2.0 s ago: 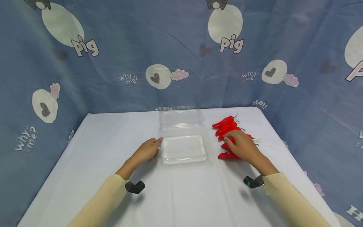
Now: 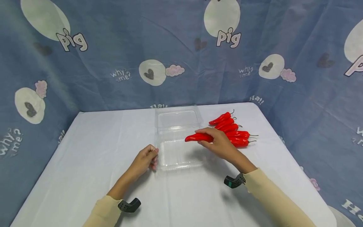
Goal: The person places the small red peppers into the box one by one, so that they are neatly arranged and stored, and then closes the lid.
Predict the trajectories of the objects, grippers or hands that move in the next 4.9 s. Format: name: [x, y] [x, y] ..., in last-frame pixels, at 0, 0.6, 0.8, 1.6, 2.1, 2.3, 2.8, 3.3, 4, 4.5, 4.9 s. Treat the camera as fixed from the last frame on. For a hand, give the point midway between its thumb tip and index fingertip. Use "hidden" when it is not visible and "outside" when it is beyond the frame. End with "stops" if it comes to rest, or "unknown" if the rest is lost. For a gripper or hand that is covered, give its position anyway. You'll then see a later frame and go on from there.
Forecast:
small red pepper: [200, 137] [179, 140] [178, 143] [179, 145] [183, 145] stops
right hand: [192, 137] [173, 140] [173, 143] [174, 145] [189, 135] [199, 134] [214, 135] [226, 136] [231, 137] [227, 143] [225, 144]

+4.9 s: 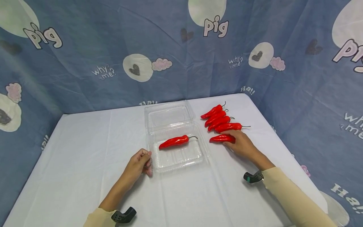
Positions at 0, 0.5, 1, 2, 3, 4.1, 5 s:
small red pepper: [223, 139] [224, 136] [220, 130] [201, 131] [182, 140] [171, 148] [171, 150]
right hand: [217, 138] [217, 136] [214, 130] [195, 132] [177, 141] [167, 148] [167, 150]

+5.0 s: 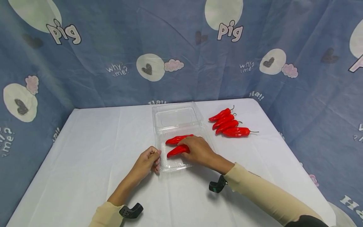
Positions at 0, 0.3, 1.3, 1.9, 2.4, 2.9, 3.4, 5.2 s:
right hand: [175, 149] [175, 150] [182, 147] [192, 139] [208, 132] [219, 130] [224, 130] [224, 134]

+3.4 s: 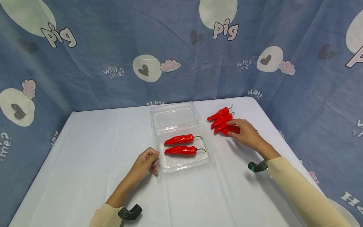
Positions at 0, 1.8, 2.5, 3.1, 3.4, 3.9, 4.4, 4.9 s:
small red pepper: [231, 131] [229, 132] [220, 130] [206, 132] [198, 135] [186, 145] [180, 150] [178, 154]
right hand: [222, 129] [222, 133] [211, 132] [199, 134] [191, 138] [180, 148] [174, 154] [172, 157]

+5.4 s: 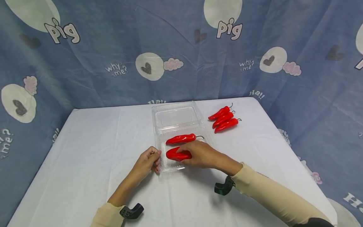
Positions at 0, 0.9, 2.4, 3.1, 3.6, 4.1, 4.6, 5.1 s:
right hand: [174, 158] [176, 160] [193, 147] [215, 130] [223, 126] [222, 126] [219, 129] [218, 131]

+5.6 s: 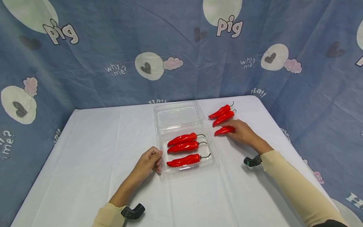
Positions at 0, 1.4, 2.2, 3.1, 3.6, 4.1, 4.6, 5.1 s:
small red pepper: [226, 130] [224, 125] [216, 124] [199, 129] [189, 133] [184, 134] [180, 137] [179, 139]
right hand: [218, 131] [217, 126] [208, 124] [192, 129] [183, 133] [179, 135] [174, 138] [173, 140]

